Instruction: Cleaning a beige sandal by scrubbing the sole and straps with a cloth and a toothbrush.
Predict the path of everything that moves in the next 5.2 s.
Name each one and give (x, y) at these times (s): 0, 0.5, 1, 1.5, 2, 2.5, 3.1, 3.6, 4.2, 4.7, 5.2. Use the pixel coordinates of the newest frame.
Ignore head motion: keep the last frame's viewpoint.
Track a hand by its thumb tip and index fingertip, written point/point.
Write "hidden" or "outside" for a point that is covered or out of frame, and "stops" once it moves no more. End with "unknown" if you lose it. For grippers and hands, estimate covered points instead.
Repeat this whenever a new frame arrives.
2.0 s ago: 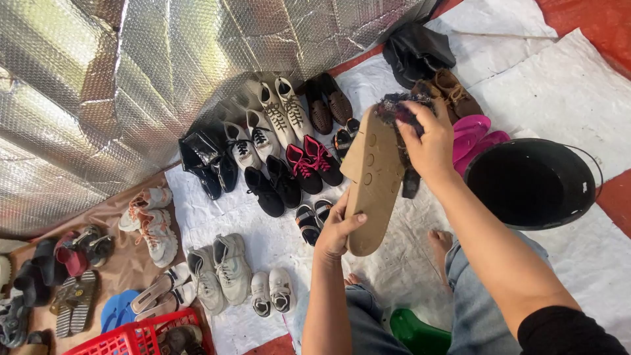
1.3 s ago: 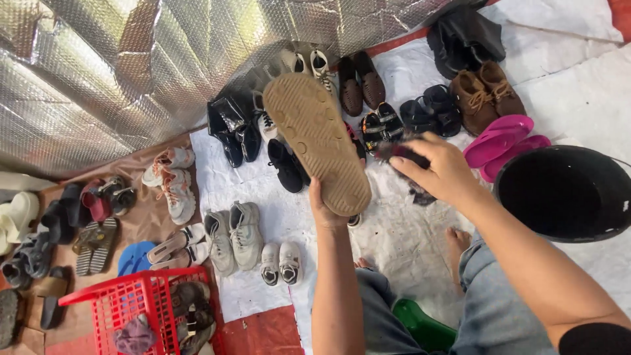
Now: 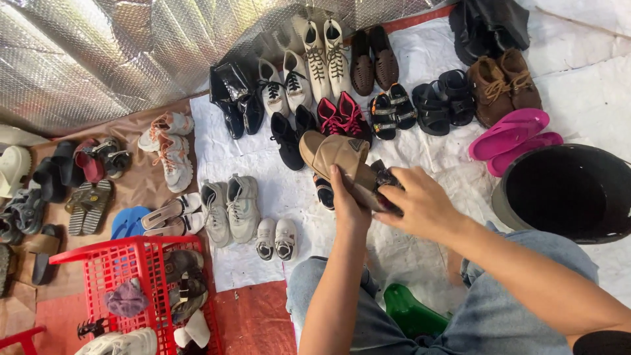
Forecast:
beige slide sandal: (345, 168) (380, 182) (385, 186) (392, 186) (354, 162) (360, 156) (319, 141) (327, 147) (338, 125) (343, 130) (353, 135)
dark patterned cloth: (387, 182) (373, 174) (431, 117) (431, 129) (407, 138) (373, 169) (377, 197) (391, 187) (416, 158) (392, 151) (403, 147)
left hand: (327, 156)/(346, 159) (366, 173)/(369, 159) (353, 173)/(373, 169) (385, 197)/(386, 181) (314, 147)/(349, 140) (322, 139)/(358, 137) (274, 140)/(311, 117) (278, 148)/(321, 123) (338, 157)/(326, 138) (339, 157)/(321, 136) (346, 165)/(325, 140)
right hand: (375, 210)/(381, 186) (371, 181)/(360, 165) (426, 126)/(426, 103) (427, 137)/(426, 114) (396, 151)/(408, 124) (368, 178)/(364, 151) (399, 209)/(377, 206) (368, 191)/(370, 150) (397, 140)/(408, 133) (388, 173)/(386, 147) (389, 170)/(392, 159)

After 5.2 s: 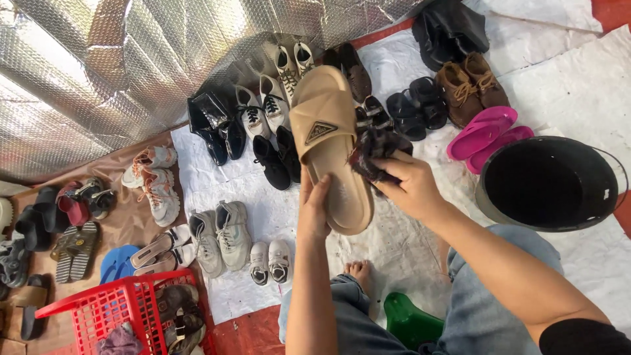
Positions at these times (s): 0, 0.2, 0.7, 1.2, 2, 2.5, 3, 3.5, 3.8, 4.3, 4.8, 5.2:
beige slide sandal: (330, 148) (341, 156) (356, 156) (361, 159) (352, 140) (349, 149) (380, 166) (363, 177) (385, 181) (361, 145) (372, 152) (380, 162)
dark patterned cloth: (378, 155) (388, 159) (363, 171) (374, 161) (391, 144) (365, 169) (341, 178) (375, 136) (370, 177) (419, 123) (412, 130) (401, 114)
left hand: (326, 178)/(305, 155) (335, 182)/(310, 155) (363, 189)/(328, 154) (368, 192)/(332, 158) (354, 185)/(338, 161) (346, 185)/(341, 166) (376, 196)/(364, 171) (371, 187)/(370, 175) (368, 192)/(372, 177) (355, 191)/(343, 164) (371, 194)/(353, 162) (372, 202)/(363, 169)
right hand: (366, 179)/(368, 167) (381, 164)/(384, 152) (361, 176)/(355, 160) (368, 167)/(360, 160) (395, 146)/(395, 129) (365, 176)/(358, 159) (347, 183)/(327, 175) (368, 151)/(367, 136) (345, 200)/(317, 183) (431, 100)/(451, 75) (410, 106)/(416, 93) (390, 125)/(389, 108)

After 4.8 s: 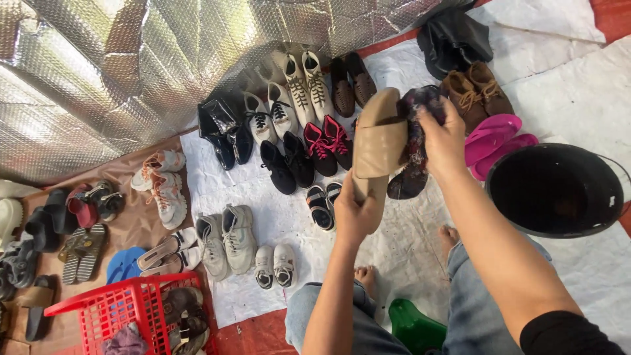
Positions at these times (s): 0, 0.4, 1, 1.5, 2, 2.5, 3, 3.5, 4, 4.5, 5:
beige slide sandal: (377, 155) (385, 165) (381, 167) (355, 149) (364, 146) (326, 141) (320, 148) (384, 171) (320, 158) (289, 166) (326, 161)
dark patterned cloth: (417, 133) (409, 117) (430, 132) (441, 125) (369, 161) (359, 181) (404, 186) (439, 112) (368, 190) (360, 204) (377, 184)
left hand: (375, 196)/(358, 165) (376, 205)/(367, 171) (379, 203)/(365, 174) (355, 183)/(338, 162) (363, 179)/(343, 155) (324, 171)/(312, 153) (305, 172)/(304, 155) (360, 182)/(361, 170) (304, 171)/(319, 169) (278, 178)/(293, 169) (314, 177)/(313, 170)
right hand: (415, 109)/(421, 97) (395, 128)/(395, 111) (418, 118)/(423, 91) (441, 108)/(456, 89) (366, 161)/(364, 149) (358, 210)/(341, 195) (405, 192)/(394, 173) (413, 135)/(424, 114) (371, 202)/(351, 194) (357, 219)/(346, 203) (368, 187)/(363, 163)

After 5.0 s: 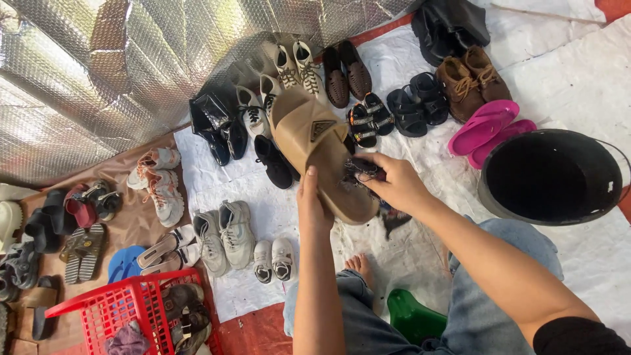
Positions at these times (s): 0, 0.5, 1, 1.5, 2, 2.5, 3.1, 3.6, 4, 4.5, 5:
beige slide sandal: (321, 155) (325, 158) (351, 176) (366, 187) (324, 162) (305, 143) (347, 163) (310, 155) (300, 158) (291, 160) (297, 156)
dark patterned cloth: (368, 177) (389, 175) (382, 132) (390, 143) (486, 170) (554, 234) (538, 318) (538, 318) (538, 318) hidden hidden
white and purple toothbrush: hidden hidden hidden hidden (498, 188) (498, 188) (486, 250) (485, 240) (525, 208) (523, 188) (343, 178)
left hand: (309, 172)/(308, 164) (305, 163)/(323, 156) (349, 203)/(345, 175) (361, 215)/(360, 182) (325, 193)/(310, 165) (305, 179)/(295, 161) (340, 184)/(337, 168) (283, 176)/(309, 160) (273, 171)/(298, 150) (264, 178)/(286, 149) (269, 177)/(293, 158)
right hand: (363, 180)/(357, 157) (382, 148)/(388, 140) (368, 159)/(371, 117) (389, 158)/(376, 119) (482, 164)/(476, 142) (495, 209)/(524, 210) (480, 256)/(486, 261) (503, 273)/(498, 267) (547, 211)/(547, 209) (548, 189)/(547, 185) (432, 169)/(417, 144)

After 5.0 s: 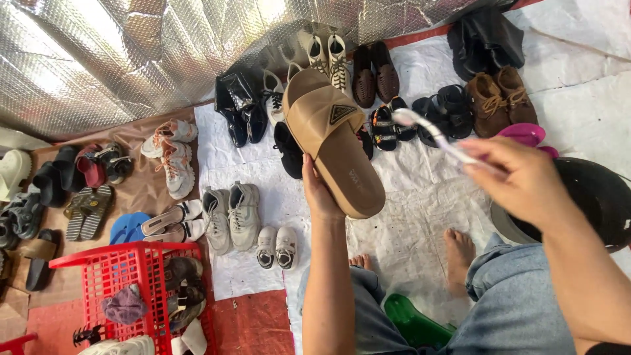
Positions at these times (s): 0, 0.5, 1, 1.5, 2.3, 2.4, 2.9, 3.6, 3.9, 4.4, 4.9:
beige slide sandal: (333, 143) (333, 145) (352, 146) (331, 140) (335, 144) (338, 146) (306, 148) (338, 148) (352, 151) (318, 148) (324, 146)
white and purple toothbrush: (446, 144) (372, 184) (365, 152) (355, 147) (354, 152) (369, 137) (353, 168) (365, 146) (387, 130) (376, 160) (364, 167)
left hand: (303, 159)/(329, 145) (299, 142)/(340, 133) (317, 148)/(343, 146) (295, 155)/(323, 147) (302, 146)/(328, 137) (304, 154)/(329, 148) (272, 158)/(298, 141) (306, 156)/(320, 144) (319, 158)/(341, 151) (291, 160)/(306, 144) (290, 149)/(318, 132)
right hand: (470, 170)/(459, 144) (408, 216)/(389, 200) (379, 172)/(367, 156) (393, 169)/(376, 162) (376, 174)/(361, 164) (385, 162)/(367, 146) (387, 183)/(372, 179) (393, 168)/(375, 150) (394, 154)/(386, 135) (414, 179)/(396, 166) (403, 181)/(384, 175)

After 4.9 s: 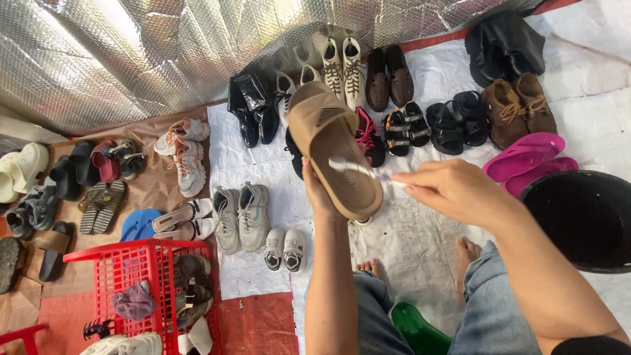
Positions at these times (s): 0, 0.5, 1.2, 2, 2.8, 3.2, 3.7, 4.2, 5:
beige slide sandal: (333, 150) (320, 148) (336, 136) (362, 135) (374, 140) (362, 140) (373, 142) (378, 152) (374, 155)
white and purple toothbrush: (375, 175) (381, 178) (389, 154) (389, 142) (410, 116) (395, 132) (396, 133) (407, 126) (387, 134)
left hand: (299, 152)/(328, 136) (288, 151)/(324, 137) (298, 147)/(330, 136) (361, 158)/(339, 128) (385, 171)/(354, 134) (358, 167)/(347, 137) (381, 182)/(358, 136) (377, 198)/(360, 145) (374, 197)/(354, 147)
right hand: (412, 187)/(393, 180) (420, 179)/(403, 173) (428, 161)/(414, 153) (425, 152)/(413, 140) (438, 137)/(430, 122) (431, 148)/(418, 136) (429, 150)/(420, 138) (444, 143)/(433, 132) (425, 160)/(411, 143)

